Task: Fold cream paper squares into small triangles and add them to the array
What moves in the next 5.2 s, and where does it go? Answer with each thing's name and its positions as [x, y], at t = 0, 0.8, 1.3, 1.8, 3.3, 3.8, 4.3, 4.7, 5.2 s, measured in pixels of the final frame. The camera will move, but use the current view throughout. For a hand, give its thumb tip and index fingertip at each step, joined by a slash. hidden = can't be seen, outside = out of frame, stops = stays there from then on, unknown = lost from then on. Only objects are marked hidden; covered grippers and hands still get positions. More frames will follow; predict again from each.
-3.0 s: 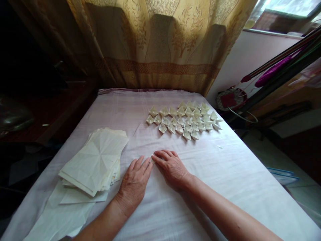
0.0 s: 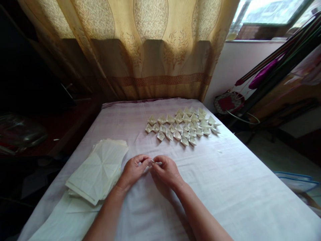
left hand: [150, 160]/[151, 162] [148, 159]/[149, 162] [148, 157]/[148, 161] [143, 154]/[144, 157] [148, 161]/[152, 159] [148, 163]/[151, 160] [146, 162]/[150, 157] stops
right hand: [153, 163]/[152, 164] [152, 159]/[150, 162] [152, 158]/[151, 163] [154, 155]/[154, 158] [158, 162]/[153, 160] [156, 163]/[152, 160] [154, 161]/[151, 160] [155, 159]/[154, 156] [156, 159]/[153, 156]

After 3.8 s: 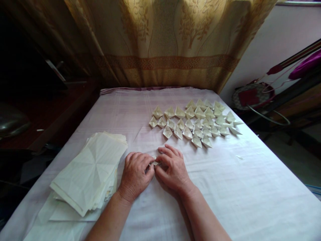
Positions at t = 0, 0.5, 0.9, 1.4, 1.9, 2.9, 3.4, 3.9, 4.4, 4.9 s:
left hand: [151, 165]/[155, 162] [149, 164]/[153, 158] [150, 163]/[151, 161] [151, 162]/[150, 157] [151, 162]/[149, 159] [152, 162]/[151, 164] [150, 158]/[149, 160] [148, 159]/[149, 158] [147, 159]/[150, 161] [152, 161]/[150, 163]
right hand: [160, 166]/[155, 162] [158, 163]/[154, 161] [160, 160]/[158, 157] [160, 161]/[157, 157] [161, 162]/[158, 155] [158, 163]/[159, 167] [161, 159]/[157, 158] [162, 158]/[157, 160] stops

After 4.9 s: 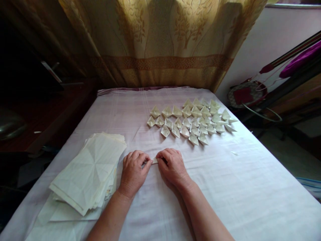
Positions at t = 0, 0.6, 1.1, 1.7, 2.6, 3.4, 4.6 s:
small folded cream paper boat: [154, 161] [153, 161] [152, 162] [153, 161] [151, 161] [154, 159] [153, 152]
right hand: [159, 158]/[157, 160] [156, 160]/[157, 159] [156, 157]/[157, 160] [160, 160]/[158, 158] [152, 159]/[157, 159] [162, 158]/[158, 161] [159, 153]/[156, 157]

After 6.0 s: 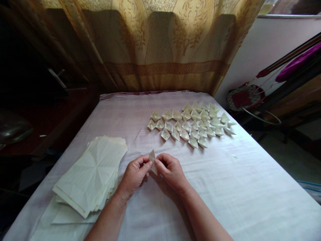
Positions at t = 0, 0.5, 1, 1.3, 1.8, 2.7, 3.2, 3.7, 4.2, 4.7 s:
small folded cream paper boat: [153, 162] [156, 169] [159, 167] [158, 167] [157, 164] [157, 164] [157, 163] [158, 161] [156, 162] [157, 163]
left hand: [155, 162]/[153, 165] [159, 165]/[158, 169] [158, 166]/[160, 169] [157, 166]/[159, 169] [159, 167]/[159, 170] [159, 167]/[157, 171] [156, 166]/[155, 162] [156, 164]/[158, 161] [155, 163]/[155, 161] [159, 164]/[157, 161]
right hand: [156, 161]/[157, 168] [156, 163]/[153, 162] [158, 160]/[158, 164] [159, 158]/[158, 162] [158, 156]/[159, 161] [158, 156]/[159, 160] [157, 157]/[154, 157] [156, 162]/[153, 157] [155, 164]/[154, 158] [157, 163]/[155, 160]

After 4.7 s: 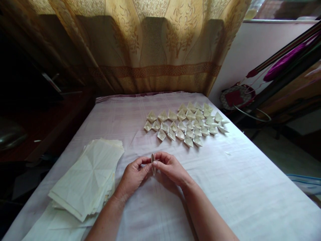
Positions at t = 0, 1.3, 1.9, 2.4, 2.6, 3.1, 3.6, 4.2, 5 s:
left hand: [155, 164]/[154, 162] [149, 164]/[149, 167] [149, 160]/[148, 164] [149, 163]/[148, 165] [148, 163]/[146, 165] [148, 160]/[146, 164] [147, 162]/[145, 164] [148, 160]/[147, 164] [149, 159]/[149, 164]

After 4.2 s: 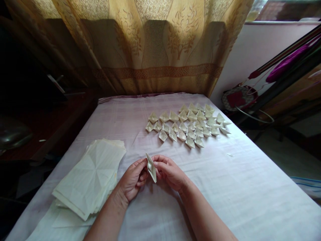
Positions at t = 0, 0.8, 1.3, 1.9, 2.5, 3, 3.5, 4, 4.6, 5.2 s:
small folded cream paper boat: [151, 167] [151, 166] [151, 165] [148, 168] [150, 165] [150, 165] [149, 167] [152, 162] [150, 162] [157, 147]
left hand: [150, 160]/[148, 164] [151, 159]/[151, 165] [151, 160]/[149, 166] [145, 162]/[146, 167] [148, 162]/[150, 160] [149, 161]/[148, 160] [149, 161]/[150, 162] [148, 161]/[149, 163] [143, 160]/[144, 165] [141, 159]/[142, 157]
right hand: [151, 164]/[150, 164] [151, 162]/[152, 161] [151, 162]/[152, 162] [147, 167]/[150, 164] [150, 164]/[152, 162] [151, 162]/[153, 162] [153, 158]/[154, 157] [157, 161]/[156, 160] [156, 163]/[152, 161] [165, 154]/[160, 153]

